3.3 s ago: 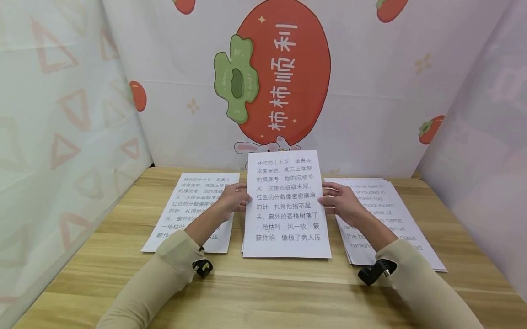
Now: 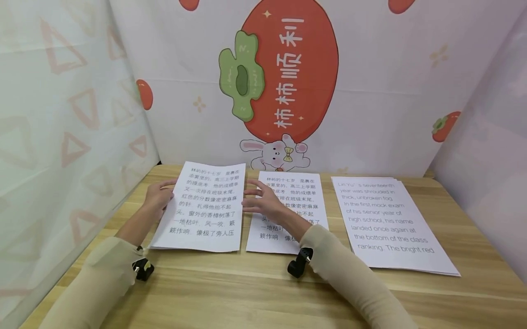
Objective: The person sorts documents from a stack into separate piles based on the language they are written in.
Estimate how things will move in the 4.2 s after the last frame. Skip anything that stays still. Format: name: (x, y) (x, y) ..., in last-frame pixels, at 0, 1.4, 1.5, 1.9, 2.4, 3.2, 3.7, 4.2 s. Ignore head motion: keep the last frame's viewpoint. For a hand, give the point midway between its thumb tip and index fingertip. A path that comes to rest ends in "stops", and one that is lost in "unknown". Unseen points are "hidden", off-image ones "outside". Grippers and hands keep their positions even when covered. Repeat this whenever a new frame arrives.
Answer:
left hand: (172, 188) (199, 186) (208, 188) (235, 197) (242, 201) (245, 204) (246, 201) (249, 200)
right hand: (246, 191) (260, 194) (266, 195) (296, 192) (326, 192) stops

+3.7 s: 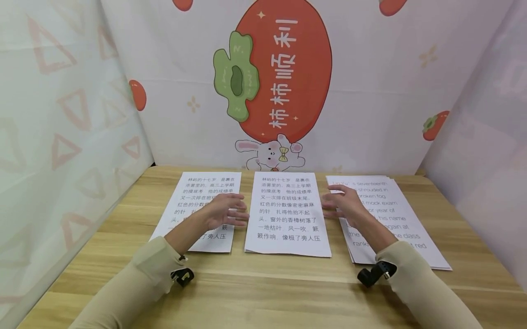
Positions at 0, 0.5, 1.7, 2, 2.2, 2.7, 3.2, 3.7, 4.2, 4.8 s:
white sheet with Chinese text: (287, 210) (288, 208) (284, 213) (283, 214) (282, 213) (280, 207) (271, 202) (252, 199) (240, 200) (231, 204)
left hand: (242, 202) (246, 200) (252, 201) (251, 202) (249, 201) (245, 195) (235, 189) (217, 187) (205, 187) (197, 189)
right hand: (327, 192) (325, 191) (317, 198) (315, 197) (315, 195) (314, 190) (306, 184) (291, 186) (279, 188) (270, 191)

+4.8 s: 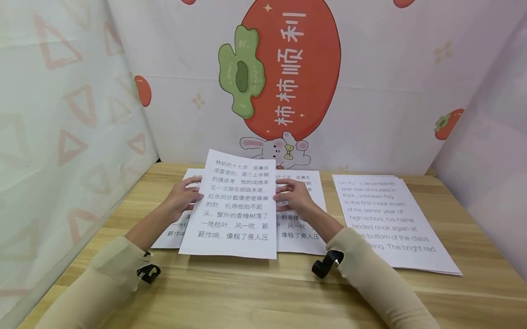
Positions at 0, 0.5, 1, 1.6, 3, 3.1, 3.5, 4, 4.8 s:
white sheet with Chinese text: (235, 202) (224, 201) (211, 203) (202, 205) stops
left hand: (201, 187) (190, 186) (176, 188) (166, 188) (213, 190) (218, 189) (237, 189) (248, 196) (247, 193)
right hand: (275, 189) (263, 190) (254, 191) (246, 192) (302, 190) (309, 188) (328, 188) (330, 190) (332, 190)

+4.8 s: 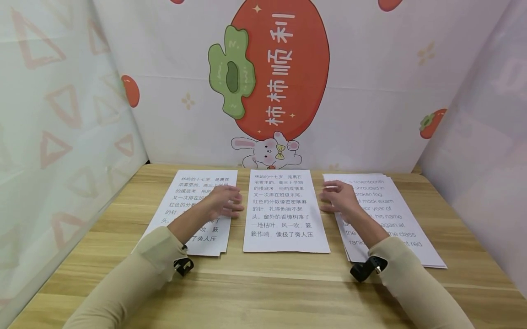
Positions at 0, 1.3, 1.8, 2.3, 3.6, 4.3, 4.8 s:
white sheet with Chinese text: (283, 208) (281, 209) (280, 212) (280, 211) (246, 203) (222, 202) (205, 203)
left hand: (238, 193) (240, 193) (247, 198) (248, 199) (211, 188) (186, 187) (168, 190)
right hand: (323, 189) (323, 190) (313, 192) (311, 192) (282, 185) (259, 188) (245, 193)

